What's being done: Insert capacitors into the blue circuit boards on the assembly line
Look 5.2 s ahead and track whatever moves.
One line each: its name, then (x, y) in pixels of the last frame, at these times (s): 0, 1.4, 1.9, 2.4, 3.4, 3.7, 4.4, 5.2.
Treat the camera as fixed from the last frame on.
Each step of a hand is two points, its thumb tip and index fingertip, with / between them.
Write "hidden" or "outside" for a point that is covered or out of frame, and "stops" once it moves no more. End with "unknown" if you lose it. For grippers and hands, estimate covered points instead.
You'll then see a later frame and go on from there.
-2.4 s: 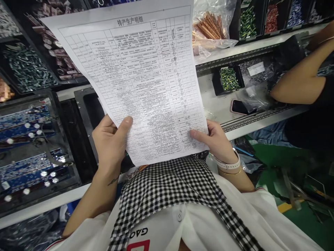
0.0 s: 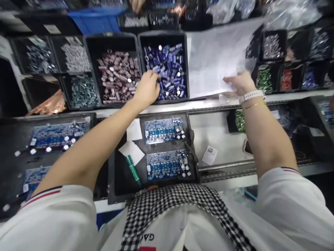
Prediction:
handful of brown capacitors: hidden hidden (113, 54) (123, 103) (148, 217) (149, 213) (148, 214) (143, 217)
brown capacitor: hidden hidden (136, 107) (171, 183) (168, 183) (169, 182) (167, 184) (159, 182)
left hand: (160, 88)/(164, 81) (120, 75)/(116, 63) (115, 65)/(123, 57) unknown

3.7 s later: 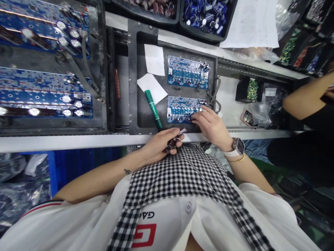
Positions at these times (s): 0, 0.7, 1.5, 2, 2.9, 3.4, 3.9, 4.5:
handful of brown capacitors: (175, 141) (174, 142) (168, 144) (167, 141) (151, 112) hidden hidden hidden
brown capacitor: (192, 121) (190, 122) (184, 119) hidden hidden hidden hidden (194, 118)
left hand: (181, 130)/(185, 133) (181, 132)/(185, 131) (174, 135)/(179, 136) (170, 130)/(173, 143) (166, 101)/(161, 110) outside (164, 69)/(164, 72) (163, 75)/(157, 77)
right hand: (196, 122)/(190, 119) (193, 126)/(189, 119) (186, 122)/(181, 118) (178, 132)/(170, 124) (171, 124)/(166, 121) unknown

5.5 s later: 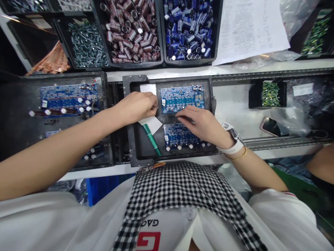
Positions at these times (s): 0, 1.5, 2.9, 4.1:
left hand: (153, 110)/(153, 109) (207, 124)/(203, 126) (198, 100)/(196, 103) (193, 89)/(192, 91)
right hand: (180, 120)/(176, 119) (210, 124)/(208, 124) (217, 98)/(215, 89) (223, 94)/(218, 90)

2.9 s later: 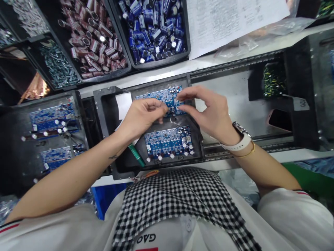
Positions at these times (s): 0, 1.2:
left hand: (166, 109)/(166, 112) (170, 92)/(169, 95)
right hand: (183, 106)/(178, 97) (197, 97)/(190, 93)

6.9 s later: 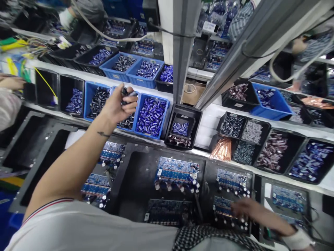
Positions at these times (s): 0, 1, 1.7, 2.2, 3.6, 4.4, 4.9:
handful of black capacitors: (127, 96) outside (332, 235) (312, 228) (308, 216) (311, 224) (312, 222)
left hand: (122, 84)/(128, 94) outside outside/(329, 225) (319, 222)/(311, 220) (315, 215)/(308, 211) (309, 211)/(308, 214) (312, 212)/(309, 216)
right hand: (203, 164)/(195, 149) (318, 213)/(309, 205) (311, 201)/(305, 198) (310, 202)/(305, 199) (311, 203)/(304, 198) (315, 209)/(305, 204) (315, 210)/(305, 204)

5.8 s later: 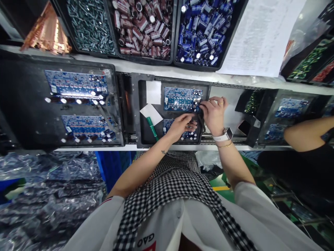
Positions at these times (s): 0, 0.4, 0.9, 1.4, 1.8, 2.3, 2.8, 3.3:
left hand: (191, 117)/(194, 117) (189, 114)/(194, 114) (188, 114)/(194, 116) (189, 112)/(191, 117) (194, 113)/(196, 117) (189, 119)/(193, 121) (184, 123)/(188, 123) (180, 123)/(184, 123)
right hand: (201, 105)/(200, 104) (201, 104)/(199, 104) (203, 105)/(200, 104) (201, 107)/(197, 106) (202, 114)/(200, 111) (202, 112)/(199, 109) (203, 113)/(200, 111) (202, 113)/(200, 112)

